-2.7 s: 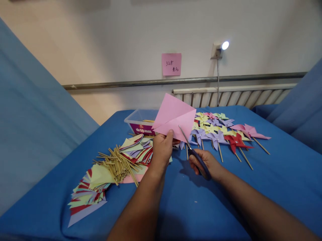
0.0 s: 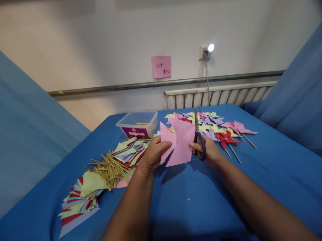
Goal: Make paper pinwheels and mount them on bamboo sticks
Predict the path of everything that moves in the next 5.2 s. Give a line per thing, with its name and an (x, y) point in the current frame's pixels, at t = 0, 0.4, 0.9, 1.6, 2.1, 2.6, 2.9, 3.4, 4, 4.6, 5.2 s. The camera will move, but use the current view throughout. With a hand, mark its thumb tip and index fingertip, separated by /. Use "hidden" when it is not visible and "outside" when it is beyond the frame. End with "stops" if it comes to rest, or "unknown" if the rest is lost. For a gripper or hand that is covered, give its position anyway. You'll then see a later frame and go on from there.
pink paper square: (178, 141) (187, 127) (185, 127) (148, 118) (153, 116) (154, 118) stops
blue-handled scissors: (198, 136) (209, 131) (209, 130) (185, 150) (184, 153) stops
left hand: (173, 144)/(176, 141) (164, 129)/(176, 131) (183, 138)/(184, 143) (153, 128)/(153, 130) (157, 128)/(159, 132) stops
right hand: (189, 144)/(194, 145) (196, 136)/(200, 140) (196, 135)/(200, 139) (180, 154)/(183, 162) (179, 158)/(182, 164) stops

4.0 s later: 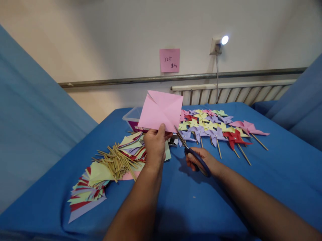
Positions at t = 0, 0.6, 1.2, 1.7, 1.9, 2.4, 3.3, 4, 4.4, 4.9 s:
pink paper square: (161, 112) (161, 112) (162, 112) (161, 112) (161, 112) (160, 113) (165, 114) (164, 114) (168, 114) (167, 114)

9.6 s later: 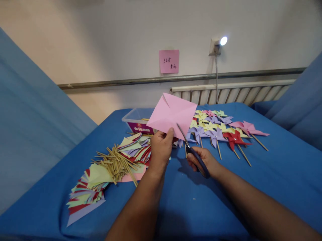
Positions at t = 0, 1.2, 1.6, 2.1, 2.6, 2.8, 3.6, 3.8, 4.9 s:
pink paper square: (172, 115) (172, 115) (172, 115) (173, 115) (173, 115) (173, 115) (173, 115) (172, 115) (171, 126)
blue-handled scissors: (192, 150) (192, 150) (192, 150) (192, 149) (192, 149) (192, 149) (192, 149) (191, 149) (212, 129)
left hand: (174, 129)/(175, 133) (175, 129)/(176, 134) (175, 128)/(175, 133) (175, 129)/(176, 134) (175, 129)/(176, 134) (175, 129)/(176, 135) (174, 129)/(176, 135) (175, 129)/(176, 135) (165, 129)/(165, 127)
right hand: (186, 155)/(189, 161) (186, 155)/(190, 161) (185, 155)/(190, 161) (186, 154)/(189, 161) (185, 155)/(189, 161) (186, 154)/(190, 160) (184, 155)/(190, 161) (184, 155)/(190, 160) (210, 130)/(204, 137)

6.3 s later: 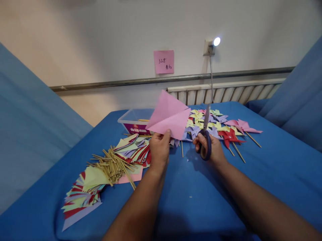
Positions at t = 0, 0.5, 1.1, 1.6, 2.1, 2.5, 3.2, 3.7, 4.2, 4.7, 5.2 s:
pink paper square: (170, 116) (155, 114) stops
blue-handled scissors: (205, 132) (186, 151) stops
left hand: (172, 130)/(169, 129) (160, 126)/(157, 125) stops
right hand: (196, 135)/(196, 141) (180, 155)/(184, 163) (179, 156)/(182, 164) stops

